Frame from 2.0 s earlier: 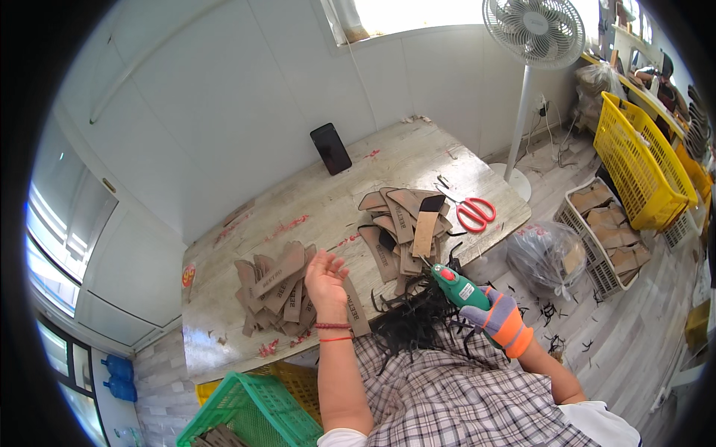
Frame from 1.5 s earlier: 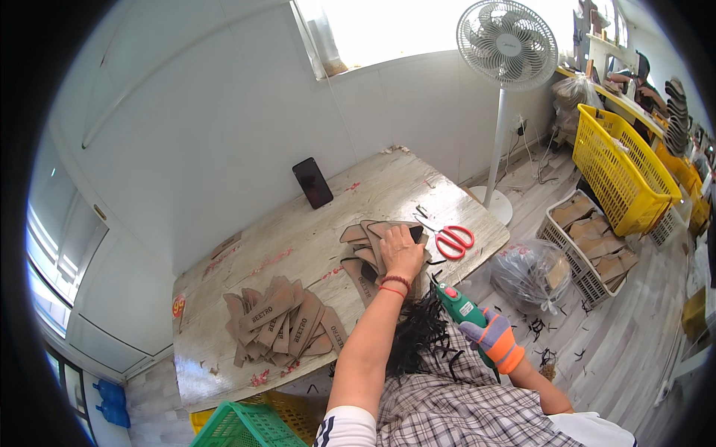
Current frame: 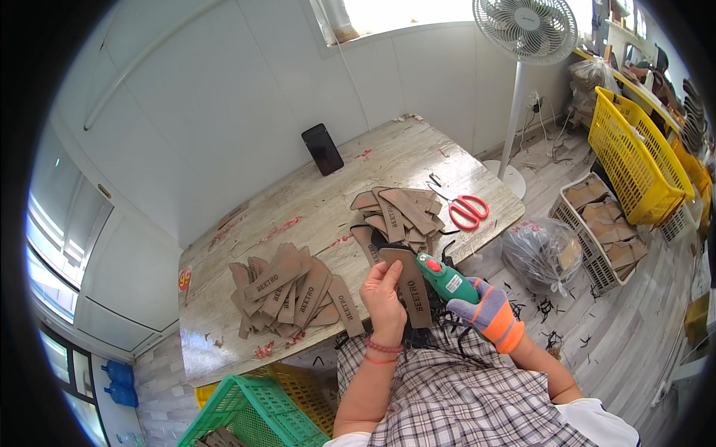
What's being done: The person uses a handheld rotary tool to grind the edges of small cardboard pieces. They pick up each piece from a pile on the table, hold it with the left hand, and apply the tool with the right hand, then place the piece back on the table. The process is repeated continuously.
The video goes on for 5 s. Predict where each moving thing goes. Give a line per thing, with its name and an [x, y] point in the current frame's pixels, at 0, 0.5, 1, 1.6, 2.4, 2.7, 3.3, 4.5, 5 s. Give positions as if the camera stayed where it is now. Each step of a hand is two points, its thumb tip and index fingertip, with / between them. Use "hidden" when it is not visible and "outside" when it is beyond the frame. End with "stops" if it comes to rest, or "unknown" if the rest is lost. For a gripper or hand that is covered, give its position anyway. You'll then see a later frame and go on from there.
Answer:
brown BEETRO cardboard piece: [409, 287] [397, 269] [408, 279] [356, 274] [355, 263] [354, 255] [272, 266] stops
brown BEETRO cardboard piece: [367, 244] [367, 244] [367, 244] [367, 244] [367, 244] [367, 244] [367, 244] [394, 270] [398, 268]
left hand: [395, 263]/[395, 263] [388, 260]/[390, 254] [402, 270]/[403, 267] [363, 267]/[365, 268] [388, 266]/[389, 263] [387, 266]/[388, 262] [352, 244]/[344, 248] [375, 257]/[376, 259] [379, 257]/[378, 258]

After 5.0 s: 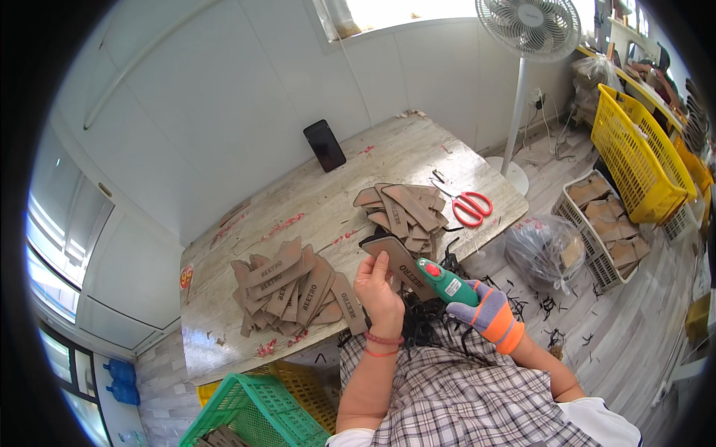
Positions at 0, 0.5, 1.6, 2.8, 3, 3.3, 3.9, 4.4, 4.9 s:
brown BEETRO cardboard piece: [403, 268] [413, 274] [406, 275] [354, 260] [357, 257] [364, 246] [373, 246] [274, 264] [274, 264]
left hand: [382, 255]/[381, 256] [394, 260]/[394, 260] [398, 264]/[400, 261] [385, 262]/[388, 261] [391, 262]/[394, 262] [395, 264]/[398, 263] [402, 274]/[404, 271] [335, 233]/[335, 235] [382, 221]/[380, 216]
right hand: [447, 310]/[459, 291] [449, 304]/[457, 286] [450, 305]/[458, 284] [447, 308]/[457, 288] [448, 307]/[459, 288] [453, 311]/[461, 289] [446, 311]/[454, 288] [457, 305]/[464, 290] [462, 303]/[471, 289]

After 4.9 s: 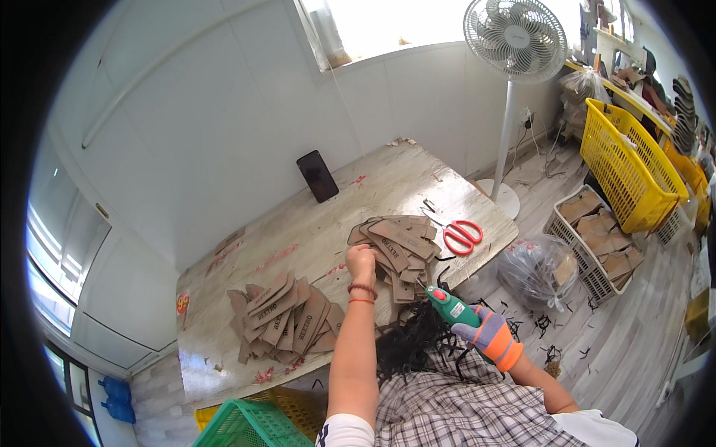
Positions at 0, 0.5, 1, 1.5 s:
brown BEETRO cardboard piece: [375, 253] [375, 249] [378, 244] [374, 288]
left hand: [375, 251]/[373, 246] [375, 237]/[369, 246] [381, 236]/[376, 245] [365, 285]/[358, 280]

